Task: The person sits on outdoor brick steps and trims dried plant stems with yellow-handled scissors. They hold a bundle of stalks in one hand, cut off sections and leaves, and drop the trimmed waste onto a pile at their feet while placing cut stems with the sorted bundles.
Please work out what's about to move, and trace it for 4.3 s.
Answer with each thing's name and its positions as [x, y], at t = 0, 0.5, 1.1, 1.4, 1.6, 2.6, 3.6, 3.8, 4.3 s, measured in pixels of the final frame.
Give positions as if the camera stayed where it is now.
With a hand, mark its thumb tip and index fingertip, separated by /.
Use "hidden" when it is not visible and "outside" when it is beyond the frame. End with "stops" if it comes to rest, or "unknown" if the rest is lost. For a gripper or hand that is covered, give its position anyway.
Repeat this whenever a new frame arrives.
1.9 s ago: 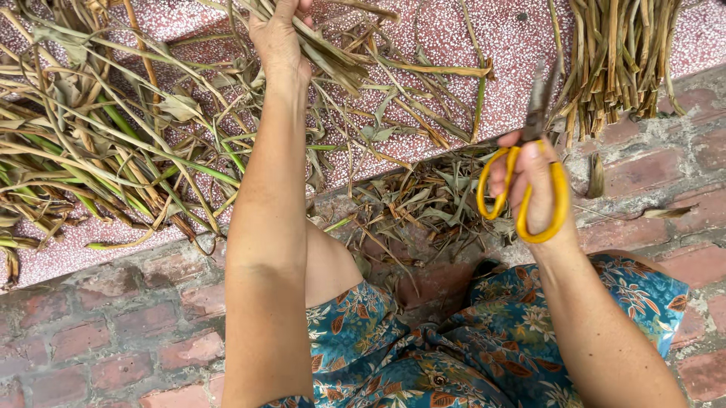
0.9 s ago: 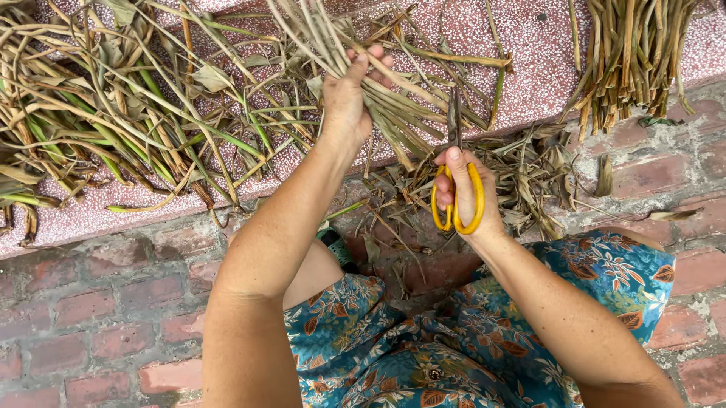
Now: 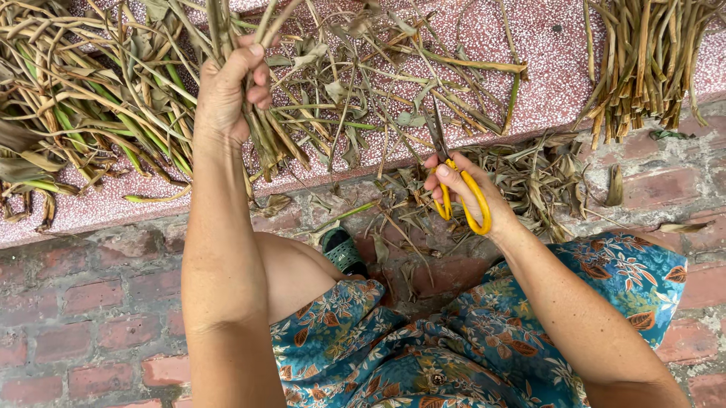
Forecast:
yellow-handled scissors: [449, 170] [467, 166] [531, 177] [550, 161] [519, 158] [622, 125] [631, 117] [604, 109] [447, 142]
bundle of dried plant stalks: [240, 82] [316, 106] [342, 93] [340, 79] [410, 140] [463, 160] [299, 90] [295, 87] hidden
left hand: [260, 44]/[271, 38] [347, 109]/[355, 103] [372, 83]/[377, 83] [362, 58]/[368, 44] [437, 128]/[443, 127] [463, 161]/[471, 137] [285, 36]/[295, 59] [288, 39]/[299, 60] unknown
right hand: [441, 168]/[429, 168] [473, 164]/[443, 162] [538, 165]/[511, 171] [540, 154]/[532, 154] [504, 160]/[506, 150] [606, 119]/[615, 112] [620, 112]/[620, 112] [585, 105]/[589, 101] [445, 154]/[456, 132]

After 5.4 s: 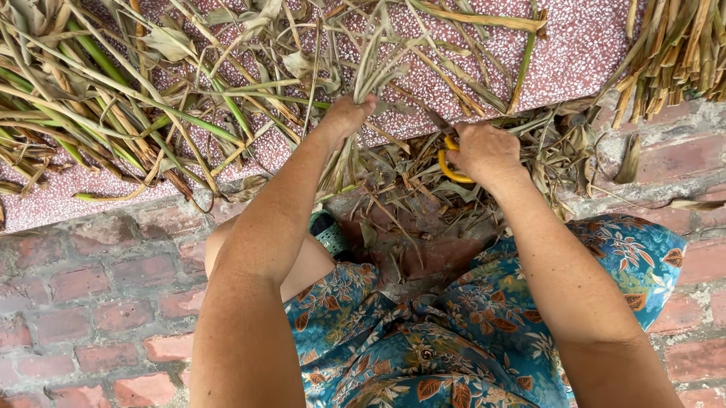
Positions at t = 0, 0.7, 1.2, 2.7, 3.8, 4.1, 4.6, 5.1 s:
yellow-handled scissors: [450, 144] [693, 84] [695, 100] [464, 209] [439, 191] [397, 154] [388, 143] [414, 180]
bundle of dried plant stalks: [357, 108] [310, 81] [277, 52] [330, 126] [269, 139] [254, 160] [195, 171] [176, 143]
left hand: [380, 97]/[367, 111] [325, 79]/[318, 81] [279, 58]/[283, 64] [351, 112]/[344, 81] [299, 125]/[305, 119] [287, 151]/[292, 151] [229, 162]/[236, 161] [164, 100]/[182, 103]
right hand: [445, 157]/[463, 139] [671, 101]/[711, 60] [677, 127]/[713, 88] [462, 216]/[445, 201] [444, 191]/[420, 189] [401, 143]/[379, 157] [383, 123]/[373, 140] [391, 184]/[410, 168]

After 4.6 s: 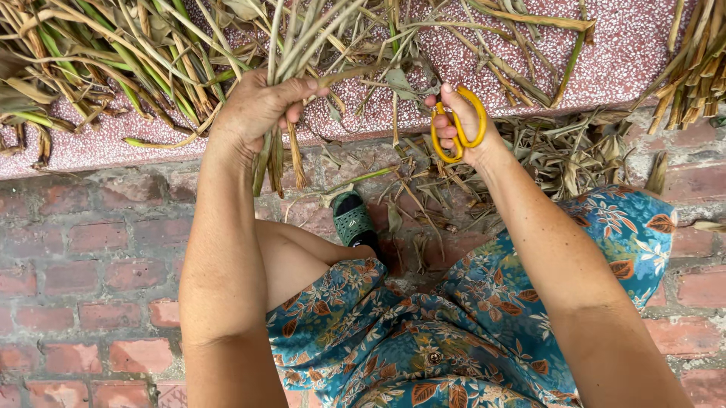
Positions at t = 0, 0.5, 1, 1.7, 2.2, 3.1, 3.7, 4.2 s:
yellow-handled scissors: [446, 107] [460, 153] [431, 171] [486, 73] [479, 74] [515, 141] [481, 146] [399, 97]
bundle of dried plant stalks: [280, 88] [271, 56] [305, 40] [288, 11] [345, 34] [403, 50] [268, 20] [289, 50]
left hand: [313, 84]/[317, 88] [275, 9]/[285, 20] outside outside [371, 14]/[370, 15] [432, 27]/[419, 28] outside [323, 30]/[333, 13]
right hand: [446, 84]/[431, 105] [440, 150]/[455, 144] [414, 175]/[436, 155] [486, 43]/[468, 71] [463, 65]/[465, 68] [493, 146]/[500, 126] [467, 146]/[460, 136] [410, 80]/[381, 97]

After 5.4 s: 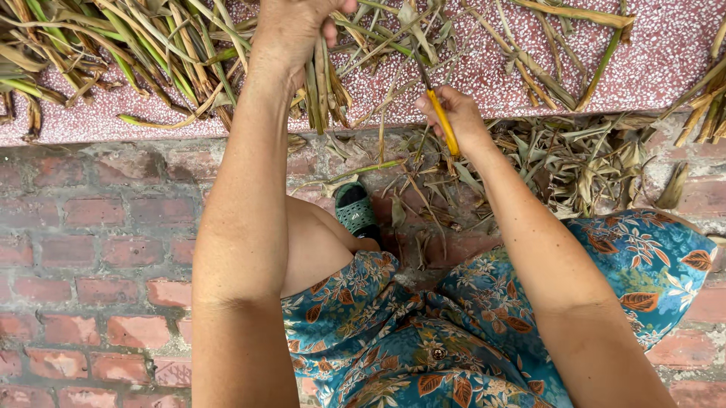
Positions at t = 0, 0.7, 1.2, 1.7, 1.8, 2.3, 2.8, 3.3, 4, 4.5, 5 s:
yellow-handled scissors: [434, 102] [507, 88] [632, 132] outside outside [504, 114] [485, 102] [583, 129] [552, 190] [638, 176] [636, 187]
bundle of dried plant stalks: [312, 34] [381, 61] [345, 36] [465, 69] [386, 24] outside outside [475, 26] [459, 12] [476, 24] [406, 20]
left hand: outside [419, 68]/[404, 53] [391, 3]/outside [502, 83]/[508, 40] outside outside outside outside outside [521, 14]/[510, 5] outside
right hand: [415, 100]/[421, 103] [484, 91]/[486, 80] [623, 122]/[617, 105] outside outside [486, 93]/[488, 105] [483, 72]/[473, 94] [552, 123]/[597, 100] [516, 182]/[575, 153] [622, 166]/[625, 149] [603, 176]/[639, 162]

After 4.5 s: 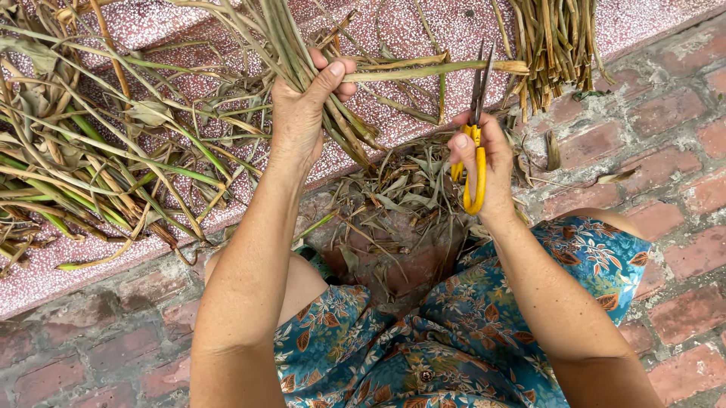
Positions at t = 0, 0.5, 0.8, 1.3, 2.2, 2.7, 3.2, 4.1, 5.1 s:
yellow-handled scissors: [473, 138] [478, 147] [477, 152] [473, 156] [451, 153] [347, 160] [338, 169] [305, 114] [288, 39]
bundle of dried plant stalks: [309, 79] [264, 93] [244, 91] [305, 110] [223, 108] [220, 145] [180, 163] [98, 111] [81, 93]
left hand: [333, 64]/[325, 61] [291, 68]/[286, 67] [269, 79]/[266, 67] [330, 83]/[334, 88] [243, 69]/[252, 57] [248, 127]/[254, 110] [209, 147]/[215, 130] [59, 76]/[69, 68] [68, 59]/[71, 53]
right hand: [457, 135]/[458, 125] [453, 148]/[471, 129] [451, 153]/[473, 131] [447, 156]/[469, 133] [436, 154]/[432, 145] [348, 146]/[326, 164] [331, 156]/[323, 177] [293, 129]/[314, 105] [268, 43]/[279, 28]

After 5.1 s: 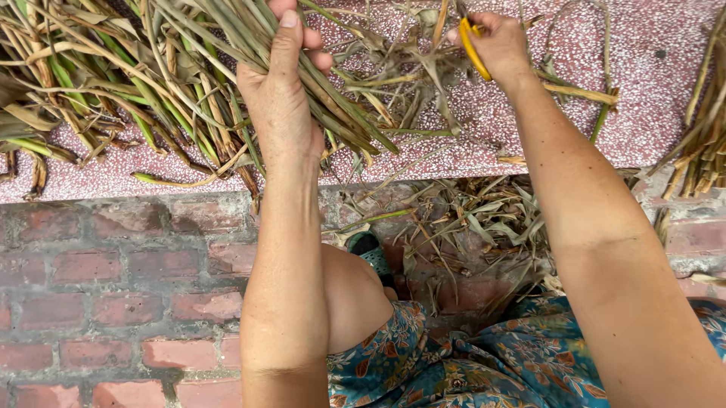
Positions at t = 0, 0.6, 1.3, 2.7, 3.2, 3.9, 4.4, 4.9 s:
yellow-handled scissors: [468, 36] [608, 142] [605, 277] [615, 313] [651, 307] [693, 323] [681, 313] [644, 206]
bundle of dried plant stalks: [284, 62] [404, 82] [534, 150] [557, 166] [491, 172] [492, 214] [502, 234] [438, 144]
left hand: [290, 22]/[291, 13] [446, 58]/[441, 50] [595, 169]/[579, 140] [602, 170]/[607, 159] [546, 160]/[544, 161] [543, 227]/[531, 215] [551, 257]/[528, 247] [465, 96]/[463, 103]
right hand: [447, 34]/[461, 19] [580, 162]/[579, 118] [588, 300]/[602, 250] [630, 316]/[596, 286] [650, 315]/[630, 273] [716, 350]/[658, 285] [708, 334]/[648, 288] [613, 221]/[637, 207]

